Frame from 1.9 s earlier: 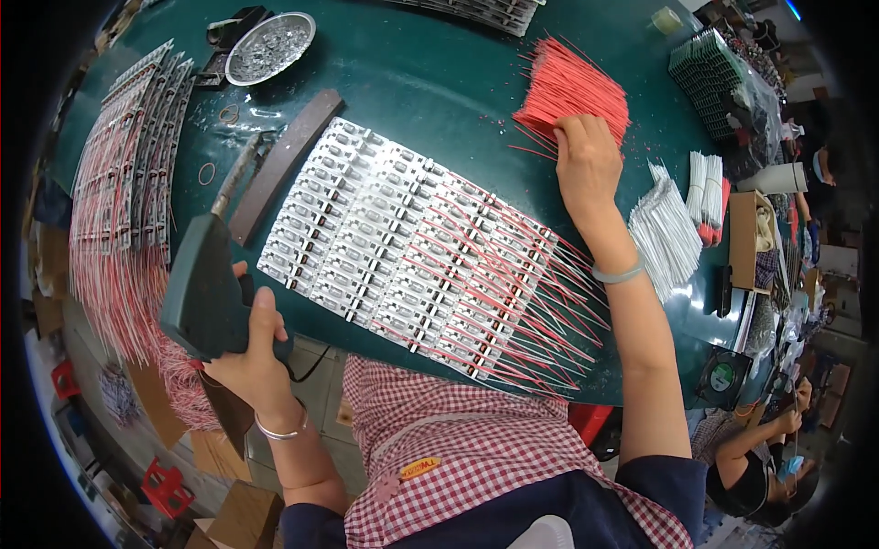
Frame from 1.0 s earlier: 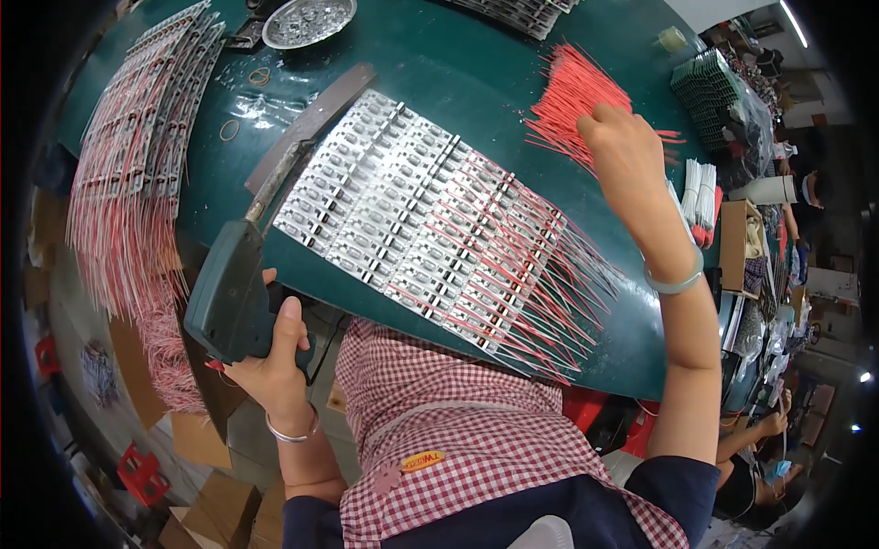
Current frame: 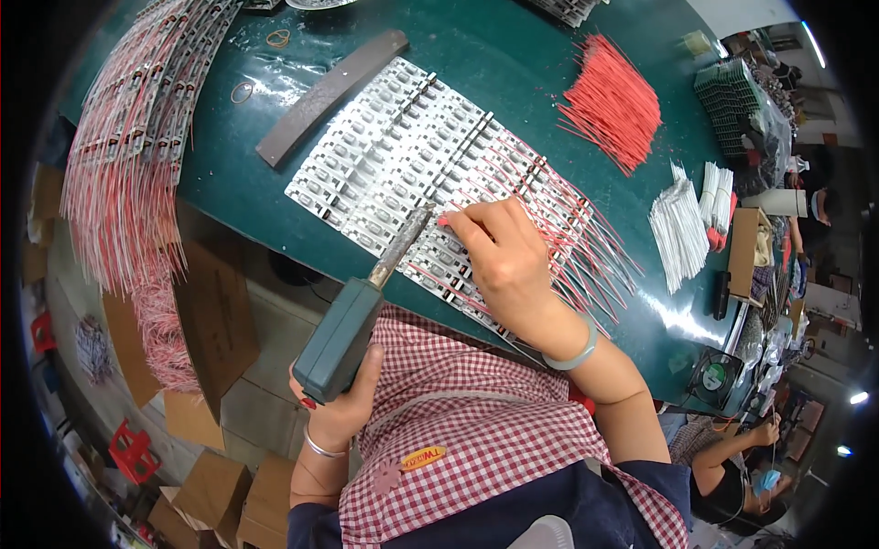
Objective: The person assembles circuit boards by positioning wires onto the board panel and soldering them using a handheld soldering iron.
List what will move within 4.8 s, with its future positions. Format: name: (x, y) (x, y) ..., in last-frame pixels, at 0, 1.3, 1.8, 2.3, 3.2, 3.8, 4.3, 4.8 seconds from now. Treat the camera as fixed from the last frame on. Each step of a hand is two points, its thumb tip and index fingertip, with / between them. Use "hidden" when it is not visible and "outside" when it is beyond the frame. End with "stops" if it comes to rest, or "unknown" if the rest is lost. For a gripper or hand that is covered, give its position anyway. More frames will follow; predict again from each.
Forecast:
dark green soldering gun: (343, 329) (340, 345) (353, 345) (345, 351) (357, 355) (340, 369) (356, 364) (338, 372)
small bunch of red wires: (501, 231) (502, 231) (498, 248) (496, 248) (493, 256) (495, 256) (490, 263) (490, 262)
left hand: (373, 349)/(354, 325) (369, 358)/(349, 337) (375, 362)/(360, 343) (371, 367)/(356, 351) (377, 369)/(363, 354) (368, 376)/(353, 360) (375, 377)/(363, 361) (368, 380)/(354, 366)
right hand: (466, 241)/(458, 216) (467, 246)/(461, 218) (465, 256)/(456, 227) (464, 255)/(457, 228) (466, 263)/(446, 237) (461, 267)/(452, 239) (461, 269)/(442, 247) (459, 272)/(446, 247)

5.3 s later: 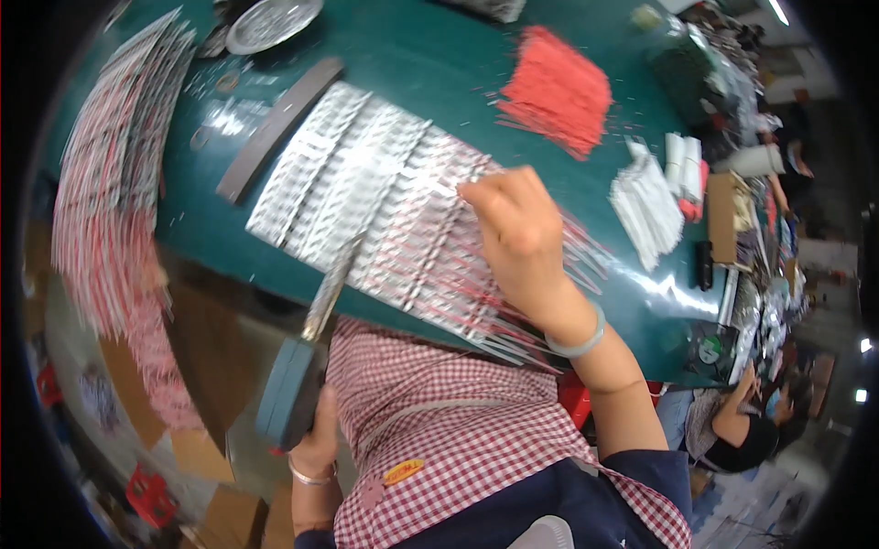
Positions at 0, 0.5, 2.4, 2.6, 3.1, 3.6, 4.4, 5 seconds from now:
dark green soldering gun: (293, 384) (269, 349) (335, 254) (347, 244) (340, 256) (332, 274) (344, 267) (347, 266)
small bunch of white wires: hidden (646, 187) (496, 165) (497, 163) (498, 166) (493, 175) stops
left hand: (326, 391)/(304, 365) (303, 358)/(282, 333) (366, 286)/(340, 249) (372, 266)/(357, 246) (370, 277)/(353, 254) (361, 293)/(342, 267) (366, 290)/(351, 271) (366, 288)/(353, 266)
right hand: (480, 207)/(469, 190) (629, 187)/(629, 176) (458, 179)/(449, 151) (459, 180)/(447, 149) (457, 180)/(447, 150) (457, 194)/(449, 157) (451, 195)/(444, 160) (454, 193)/(439, 158)

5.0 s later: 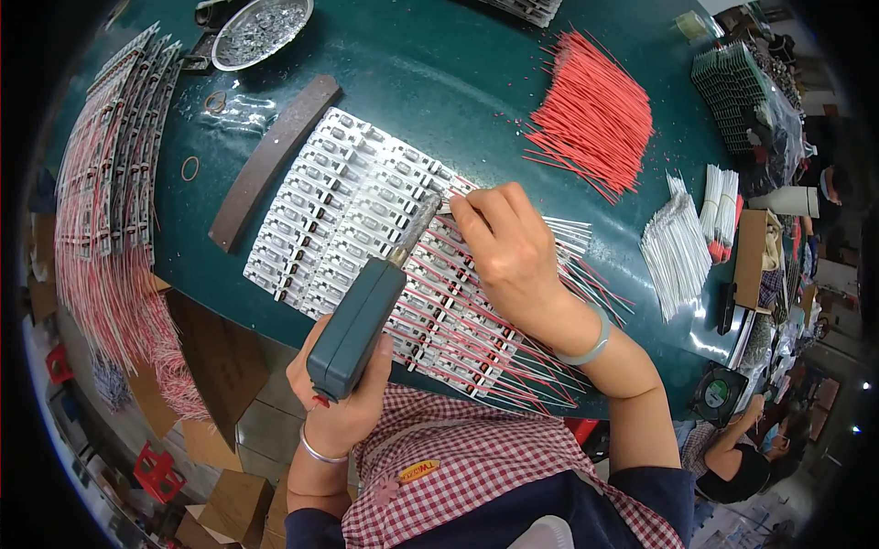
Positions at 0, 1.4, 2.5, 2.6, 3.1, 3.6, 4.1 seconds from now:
dark green soldering gun: (361, 318) (356, 333) (348, 346) (349, 346) (333, 356) (335, 361) (346, 357)
small bunch of white wires: (514, 220) (509, 231) (499, 240) (499, 241) (498, 241) (492, 253) (490, 253)
left hand: (381, 340)/(367, 320) (376, 350)/(361, 335) (370, 363)/(353, 347) (371, 363)/(353, 348) (361, 371)/(340, 347) (362, 377)/(340, 354) (365, 373)/(349, 359)
right hand: (473, 234)/(458, 199) (465, 247)/(458, 210) (459, 258)/(449, 222) (459, 259)/(449, 222) (457, 258)/(450, 222) (454, 269)/(442, 234) (452, 271)/(439, 235)

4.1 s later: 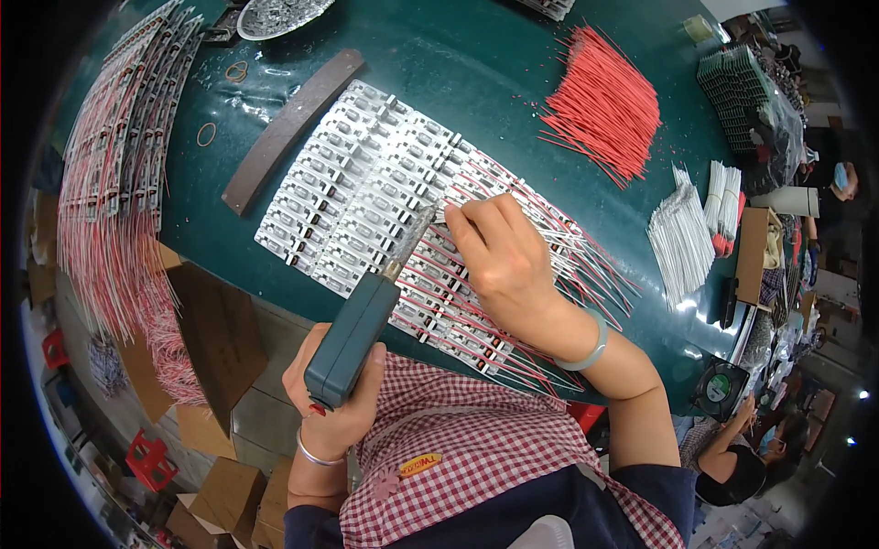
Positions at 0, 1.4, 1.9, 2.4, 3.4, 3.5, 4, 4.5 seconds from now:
dark green soldering gun: (356, 331) (351, 343) (330, 355) (345, 353) (336, 368) (341, 365) (334, 370) (327, 377)
small bunch of white wires: (507, 229) (499, 241) (497, 246) (492, 250) (486, 260) (485, 261) (484, 260) (479, 272)
left hand: (374, 348)/(359, 333) (371, 362)/(353, 343) (359, 371)/(339, 348) (366, 372)/(350, 356) (360, 384)/(342, 366) (362, 382)/(344, 366) (359, 384)/(340, 369) (354, 390)/(334, 373)
right hand: (468, 247)/(458, 209) (463, 257)/(448, 220) (463, 262)/(445, 227) (457, 265)/(435, 230) (449, 277)/(434, 242) (450, 277)/(430, 241) (446, 275)/(427, 241) (443, 288)/(427, 256)

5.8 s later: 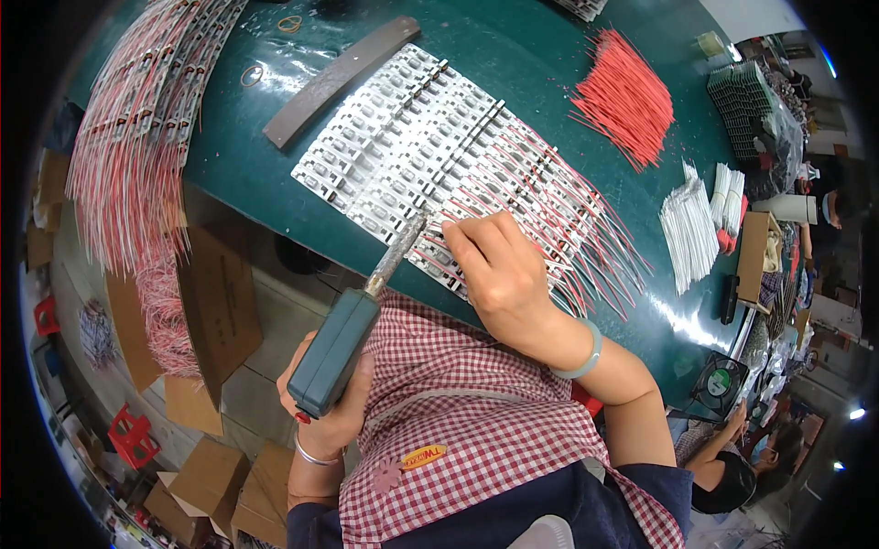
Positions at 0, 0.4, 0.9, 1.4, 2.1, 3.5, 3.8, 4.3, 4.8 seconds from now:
dark green soldering gun: (338, 344) (353, 339) (330, 352) (345, 348) (328, 357) (324, 366) (339, 361) (339, 361) (286, 357)
small bunch of white wires: (503, 244) (503, 244) (504, 242) (497, 251) (496, 250) (490, 265) (487, 264) (486, 265) (474, 253)
left hand: (364, 362)/(346, 341) (373, 356)/(357, 343) (361, 364)/(338, 343) (367, 366)/(350, 349) (357, 369)/(335, 347) (353, 374)/(334, 357) (361, 375)/(346, 359) (361, 374)/(343, 357) (319, 363)/(293, 338)
right hand: (466, 260)/(453, 224) (466, 257)/(449, 222) (471, 257)/(454, 223) (464, 260)/(444, 233) (462, 260)/(443, 232) (456, 272)/(437, 246) (450, 276)/(437, 247) (449, 278)/(439, 245) (437, 271)/(421, 234)

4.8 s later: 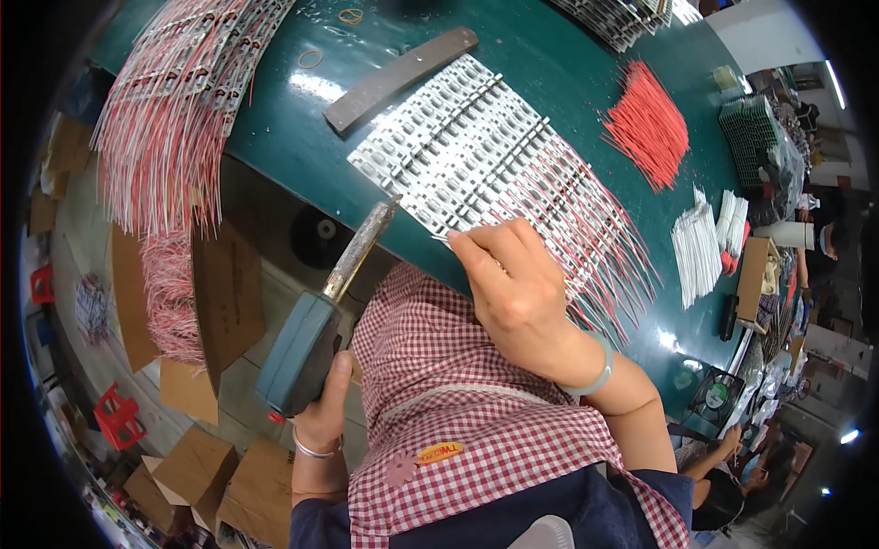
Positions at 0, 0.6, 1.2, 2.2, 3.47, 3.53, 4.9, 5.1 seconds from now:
dark green soldering gun: (304, 347) (318, 342) (314, 347) (329, 327) (297, 280) (315, 255) (311, 221) (309, 238)
white circuit board panel: (485, 176) (485, 176) (485, 176) (485, 176) (544, 227) (544, 231) (519, 232) (519, 232)
small bunch of white wires: (508, 255) (468, 228) (469, 228) (477, 220) hidden hidden hidden hidden
left hand: (337, 356)/(312, 329) (347, 351)/(327, 330) (343, 355)/(322, 334) (357, 340)/(338, 322) (342, 302)/(315, 264) (358, 277)/(335, 238) (361, 252)/(329, 199) (359, 270)/(325, 216)
right hand: (470, 270)/(461, 233) (437, 239)/(417, 210) (437, 241)/(417, 211) (442, 232)/(434, 198) (516, 273)/(525, 257) (517, 280)/(526, 263) (701, 244)/(702, 234) (685, 226)/(682, 213)

